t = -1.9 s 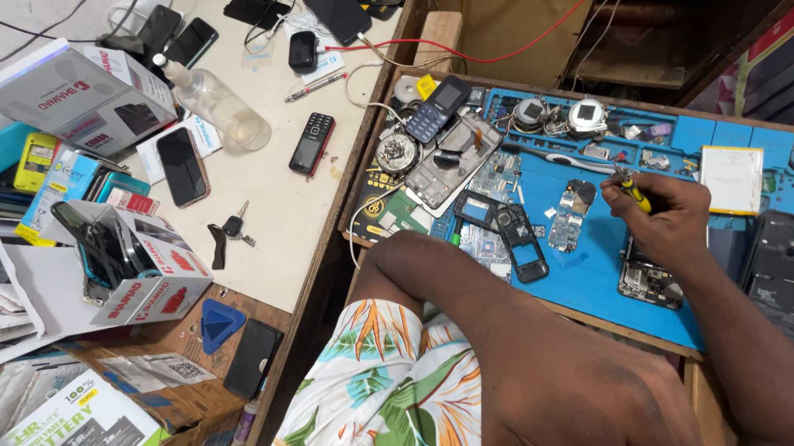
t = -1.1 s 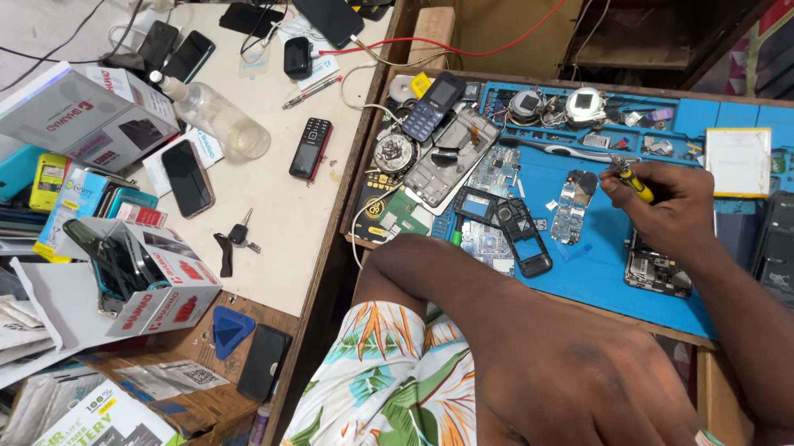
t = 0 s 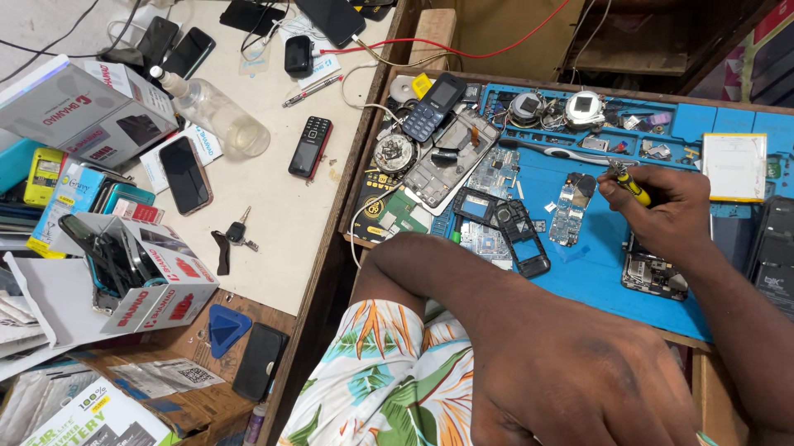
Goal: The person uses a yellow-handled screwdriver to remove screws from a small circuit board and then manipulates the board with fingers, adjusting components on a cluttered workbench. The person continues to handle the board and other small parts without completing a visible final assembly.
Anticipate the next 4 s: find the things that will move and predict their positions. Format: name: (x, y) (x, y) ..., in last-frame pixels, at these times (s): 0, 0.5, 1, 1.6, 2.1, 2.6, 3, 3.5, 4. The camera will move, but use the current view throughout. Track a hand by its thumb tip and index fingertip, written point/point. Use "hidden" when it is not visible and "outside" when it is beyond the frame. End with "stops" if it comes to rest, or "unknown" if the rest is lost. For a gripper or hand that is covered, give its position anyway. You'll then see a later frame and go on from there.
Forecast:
left hand: outside/(565, 420) outside/(581, 427) outside/(602, 443) outside outside outside (669, 436)/outside (646, 431)/outside (667, 434)/outside

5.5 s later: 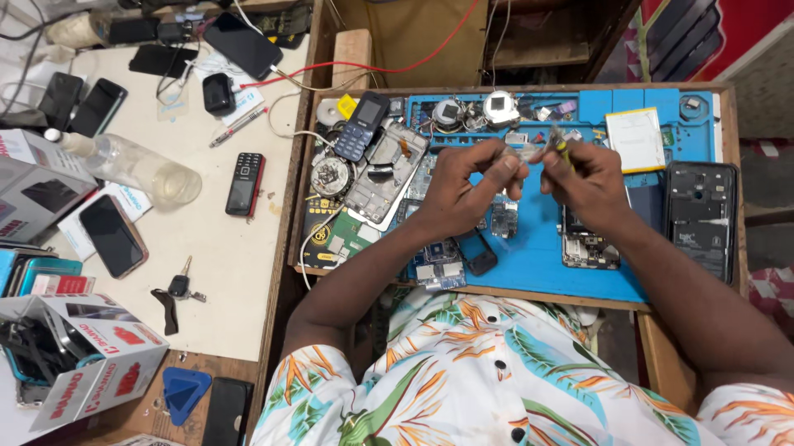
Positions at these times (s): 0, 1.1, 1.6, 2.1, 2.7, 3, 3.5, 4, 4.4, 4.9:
yellow-handled screwdriver: (563, 151) (544, 180) (552, 167) (548, 164) (556, 145) (552, 149) (548, 151) stops
small clear plastic parts packet: (521, 154) (506, 172) (508, 176) (507, 175) (523, 217) hidden hidden hidden hidden hidden
left hand: (512, 161)/(518, 176) (514, 197)/(508, 190) (499, 183)/(508, 162) (491, 186)/(510, 154) (513, 225)/(515, 216) (513, 442)/(483, 414) (532, 407)/(526, 422) (554, 414)/(537, 418) (510, 432)/(526, 425) outside
right hand: (549, 157)/(536, 164) (528, 179)/(530, 164) (530, 179)/(527, 167) (533, 175)/(530, 172) (552, 154)/(541, 151) (542, 158)/(538, 156) (537, 161)/(534, 158) stops

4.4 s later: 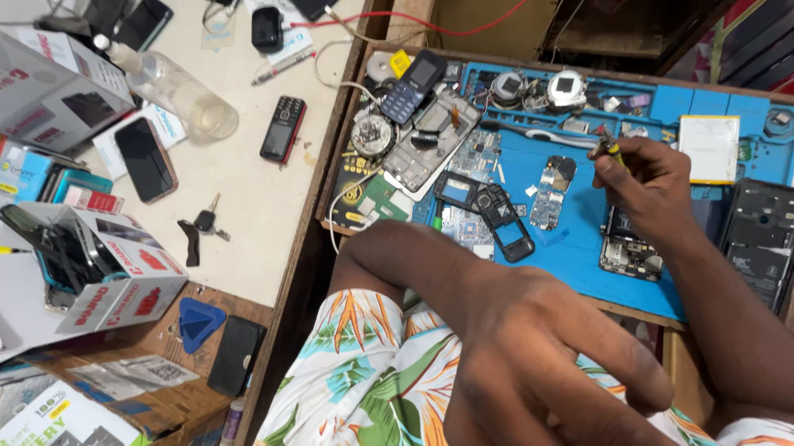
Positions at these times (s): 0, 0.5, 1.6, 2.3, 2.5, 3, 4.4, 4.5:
yellow-handled screwdriver: (614, 152) (616, 151) (619, 157) (607, 170) (576, 195) (546, 205) (578, 191) (575, 189)
small clear plastic parts packet: hidden hidden (652, 299) (525, 182) (508, 166) (506, 168) hidden hidden
left hand: (577, 422)/(586, 418) outside/(584, 443) (585, 262)/(584, 265) (509, 167)/(507, 153) (511, 175)/(509, 151) (500, 164)/(506, 152) (541, 238)/(545, 168) (539, 235)/(548, 156)
right hand: (603, 161)/(597, 159) (602, 160)/(597, 159) (603, 165)/(602, 160) (580, 170)/(590, 159) (555, 200)/(562, 181) (538, 212)/(534, 190) (558, 205)/(561, 193) (555, 203)/(558, 190)

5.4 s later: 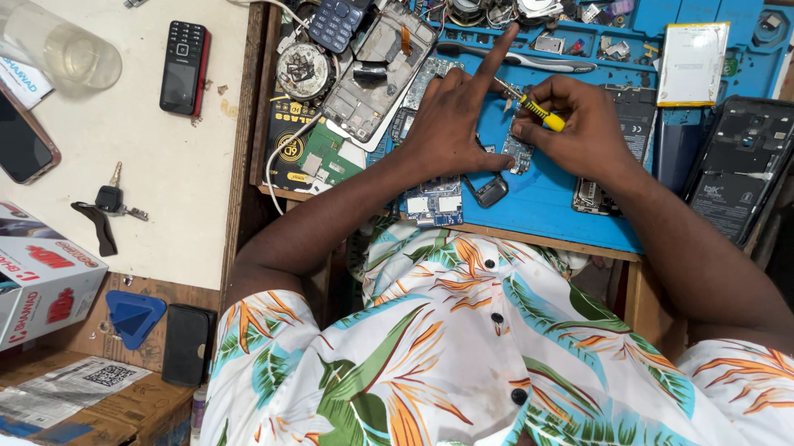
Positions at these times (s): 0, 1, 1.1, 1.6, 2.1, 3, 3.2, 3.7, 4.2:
yellow-handled screwdriver: (542, 114) (532, 128) stops
left hand: (505, 163)/(507, 36) (500, 161)/(515, 45) (499, 162)/(515, 45) (506, 163)/(516, 37) (505, 164)/(516, 37) (502, 162)/(517, 41) (501, 163)/(518, 40) (503, 162)/(513, 39) (513, 154)/(515, 105)
right hand: (517, 129)/(526, 107) (517, 141)/(519, 119) (517, 139)/(521, 116) (517, 153)/(529, 122) (519, 143)/(531, 124) (521, 145)/(532, 124) (524, 143)/(533, 124) (520, 149)/(526, 126) (518, 149)/(525, 123)

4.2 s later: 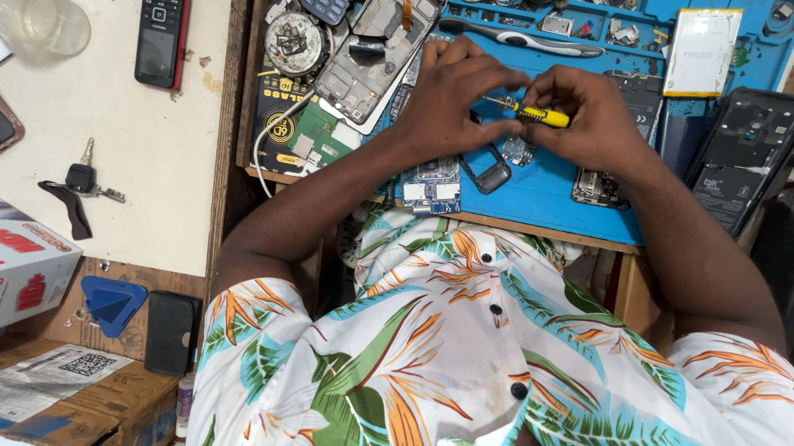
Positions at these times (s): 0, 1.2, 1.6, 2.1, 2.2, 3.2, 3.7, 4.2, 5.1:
yellow-handled screwdriver: (542, 115) (490, 35) (490, 41) (499, 54) stops
left hand: (517, 138)/(522, 85) (471, 51)/(457, 38) (465, 66)/(460, 45) (511, 164)/(538, 72) (515, 164)/(539, 65) (510, 151)/(544, 89) (511, 152)/(550, 80) (509, 154)/(545, 82) (509, 156)/(543, 74)
right hand: (521, 133)/(529, 105) (521, 126)/(526, 122) (531, 123)/(534, 112) (529, 121)/(535, 112) (528, 118)/(535, 111) (536, 117)/(549, 117) (536, 114)/(552, 120) (532, 124)/(537, 115) (531, 133)/(532, 114)

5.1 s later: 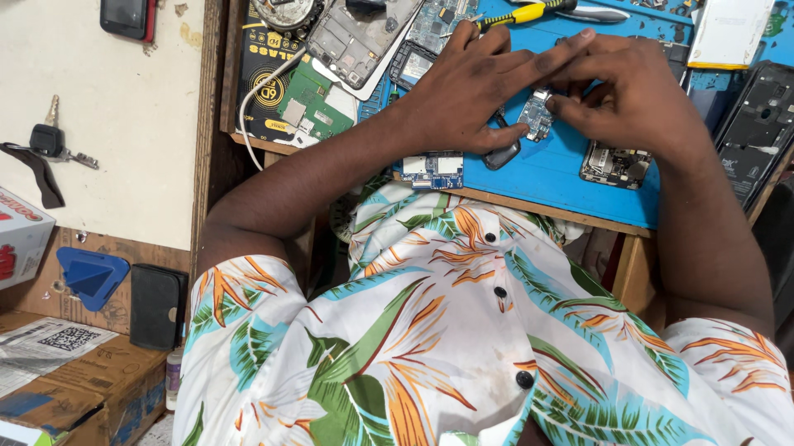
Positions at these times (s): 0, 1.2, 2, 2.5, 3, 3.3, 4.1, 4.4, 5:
left hand: (526, 129)/(581, 35) (521, 139)/(572, 35) (519, 135)/(588, 10) (523, 140)/(586, 8) (525, 141)/(576, 10) (526, 139)/(577, 9) (522, 138)/(575, 18) (522, 139)/(575, 20) (525, 137)/(575, 26)
right hand: (551, 104)/(555, 82) (548, 120)/(548, 95) (543, 113)/(536, 85) (551, 91)/(546, 74) (565, 76)/(559, 59) (551, 88)/(548, 75) (548, 89)/(546, 76) (550, 90)/(542, 72) (547, 97)/(545, 81)

